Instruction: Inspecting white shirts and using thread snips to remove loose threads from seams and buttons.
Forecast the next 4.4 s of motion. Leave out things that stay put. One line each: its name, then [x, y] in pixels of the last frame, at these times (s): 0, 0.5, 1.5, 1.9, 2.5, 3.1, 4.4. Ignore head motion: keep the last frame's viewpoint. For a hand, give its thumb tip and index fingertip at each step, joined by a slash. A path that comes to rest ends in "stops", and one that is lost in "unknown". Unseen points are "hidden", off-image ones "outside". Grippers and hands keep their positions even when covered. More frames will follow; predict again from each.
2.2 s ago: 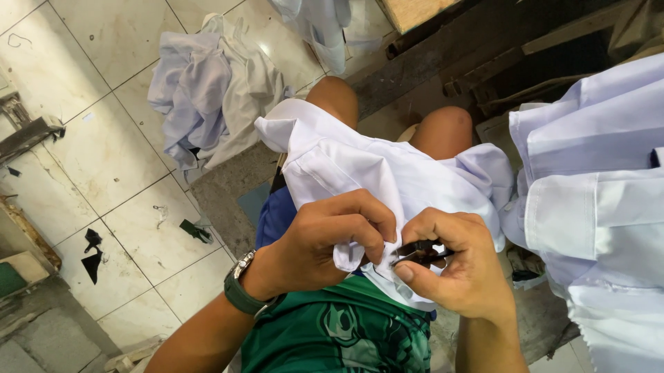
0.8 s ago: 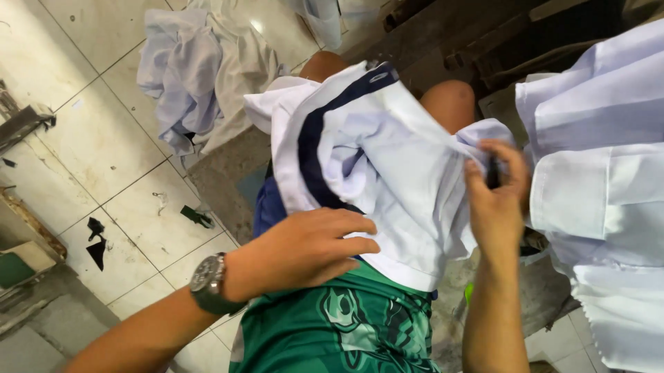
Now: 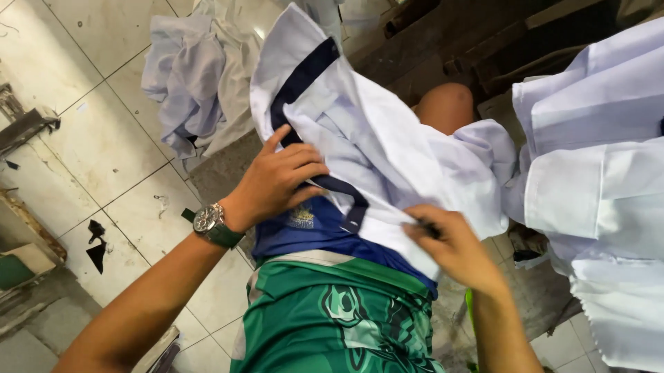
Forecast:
white shirt with navy collar band: [379, 161] [375, 171] [367, 158] [371, 164] [374, 160] [347, 142] [369, 149]
black thread snips: [427, 228] [442, 228] [460, 237] [482, 222] [494, 201] [517, 224] hidden
left hand: [326, 193]/[323, 172] [317, 179]/[313, 204] [369, 218]/[379, 208] [326, 173]/[331, 176] [315, 157]/[329, 148] [60, 12]/[70, 21] [352, 120]/[350, 97]
right hand: [407, 234]/[396, 217] [399, 238]/[414, 179] [410, 258]/[404, 239] [455, 220]/[449, 224] [457, 207]/[457, 199] [499, 218]/[499, 215] [498, 194]/[507, 190]

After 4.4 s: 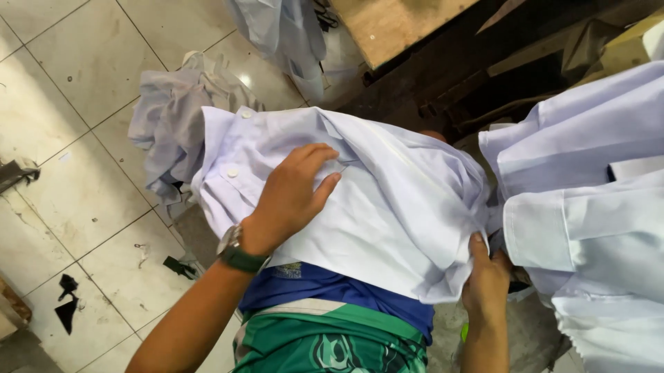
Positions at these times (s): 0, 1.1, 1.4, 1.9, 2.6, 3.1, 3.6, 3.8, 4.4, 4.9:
black thread snips: hidden [574, 346] [402, 259] [402, 253] [369, 271] [371, 268] [372, 267] [374, 268] [367, 264] [408, 266]
left hand: [336, 174]/[333, 152] [355, 241]/[363, 223] [369, 234]/[350, 196] [347, 216]/[349, 211] [351, 242]/[354, 236] [350, 242]/[353, 238] [352, 240]/[355, 236] [356, 241]/[359, 237] [348, 243]/[354, 240] [338, 228]/[340, 223]
right hand: [477, 234]/[485, 228] [531, 325]/[536, 319] [384, 259]/[382, 243] [408, 242]/[389, 240] [370, 256]/[355, 252] [370, 258]/[352, 252] [366, 257]/[350, 255] [369, 253]/[353, 252] [362, 245]/[351, 247] [402, 251]/[394, 252]

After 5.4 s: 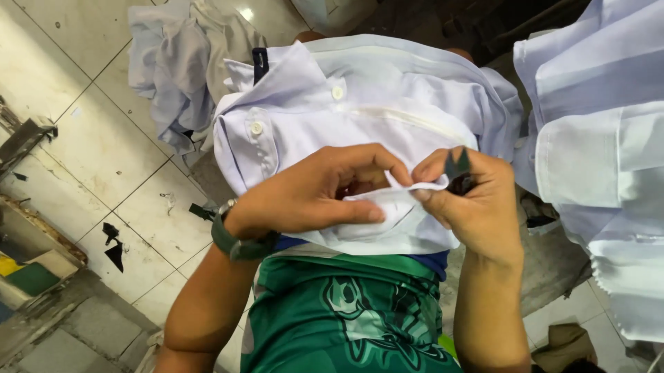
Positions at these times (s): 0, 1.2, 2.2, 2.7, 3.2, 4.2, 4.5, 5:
black thread snips: [459, 174] [458, 207] [406, 211] [409, 213] [486, 184] [411, 234] [426, 226] [456, 206]
left hand: [386, 215]/[405, 190] [377, 198]/[380, 201] [357, 199]/[362, 191] [360, 200]/[368, 194] [337, 187]/[342, 179] [345, 189]/[347, 173] [364, 202]/[364, 175] [384, 209]/[385, 188]
right hand: [415, 193]/[424, 178] [448, 207]/[433, 195] [392, 211]/[403, 207] [393, 213]/[404, 212] [481, 182]/[474, 187] [379, 242]/[413, 202] [395, 225]/[400, 214] [450, 208]/[447, 197]

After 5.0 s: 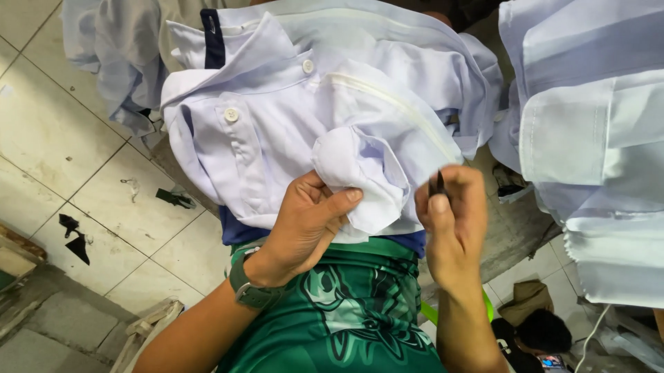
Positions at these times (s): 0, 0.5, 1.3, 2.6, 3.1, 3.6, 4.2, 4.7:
white shirt with navy collar band: [332, 119] [334, 118] [332, 120] [331, 124] [335, 128] [331, 129] [324, 131] [328, 135]
black thread snips: [437, 190] [425, 225] [419, 222] [409, 223] [446, 222] [423, 248] [423, 247] [426, 243]
left hand: [360, 196]/[361, 172] [371, 208]/[374, 187] [369, 218]/[376, 202] [360, 213]/[362, 195] [362, 205]/[362, 195] [380, 196]/[369, 192] [374, 177]/[366, 165] [400, 191]/[394, 181]
right hand: [431, 193]/[427, 180] [402, 222]/[421, 214] [392, 220]/[410, 217] [381, 224]/[399, 224] [423, 213]/[428, 224] [387, 253]/[409, 240] [394, 255]/[414, 238] [394, 256]/[421, 235]

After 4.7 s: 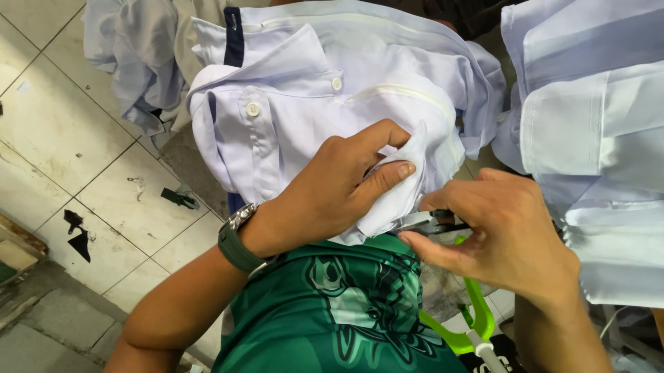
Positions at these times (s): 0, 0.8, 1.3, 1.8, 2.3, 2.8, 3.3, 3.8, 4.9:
white shirt with navy collar band: [342, 114] [339, 117] [343, 106] [336, 101] [332, 102] [339, 95] [341, 109] [330, 106] [330, 110]
black thread snips: [431, 222] [420, 213] [405, 211] [449, 170] [422, 210] [433, 159] [475, 128] [478, 160] [495, 169]
left hand: [408, 167]/[402, 160] [406, 147]/[412, 149] [379, 123]/[388, 120] [383, 138]/[396, 132] [404, 138]/[416, 139] [355, 134]/[371, 138] [317, 171]/[293, 102] [383, 197]/[375, 157] [375, 198]/[370, 152]
right hand: [400, 235]/[426, 215] [393, 228]/[416, 204] [383, 201]/[390, 188] [449, 177]/[431, 165] [394, 216]/[419, 207] [397, 154]/[402, 138] [444, 120]/[443, 124] [463, 165]/[461, 150] [477, 175]/[487, 165]

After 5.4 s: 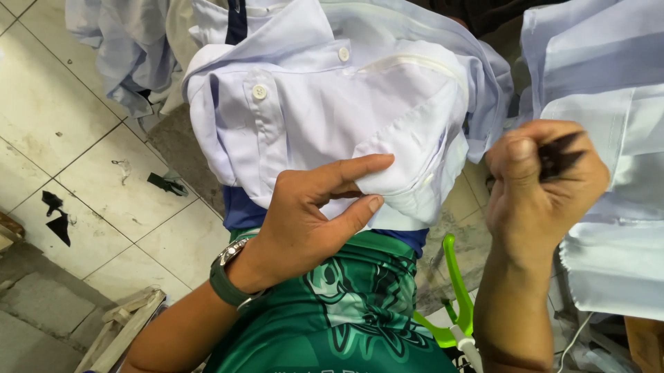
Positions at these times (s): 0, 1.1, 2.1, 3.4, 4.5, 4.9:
white shirt with navy collar band: [344, 109] [351, 113] [350, 114] [348, 109] [358, 111] [360, 112]
black thread snips: [555, 157] [456, 195] [459, 197] [472, 206] [454, 201] [445, 164]
left hand: [380, 202]/[387, 159] [386, 212]/[404, 173] [396, 215]/[422, 179] [391, 219]/[414, 129] [361, 194]/[353, 173] [364, 206]/[371, 197]
right hand: [511, 142]/[500, 152] [415, 200]/[445, 191] [422, 200]/[446, 200] [439, 199]/[462, 206] [426, 200]/[450, 200] [399, 156]/[409, 151]

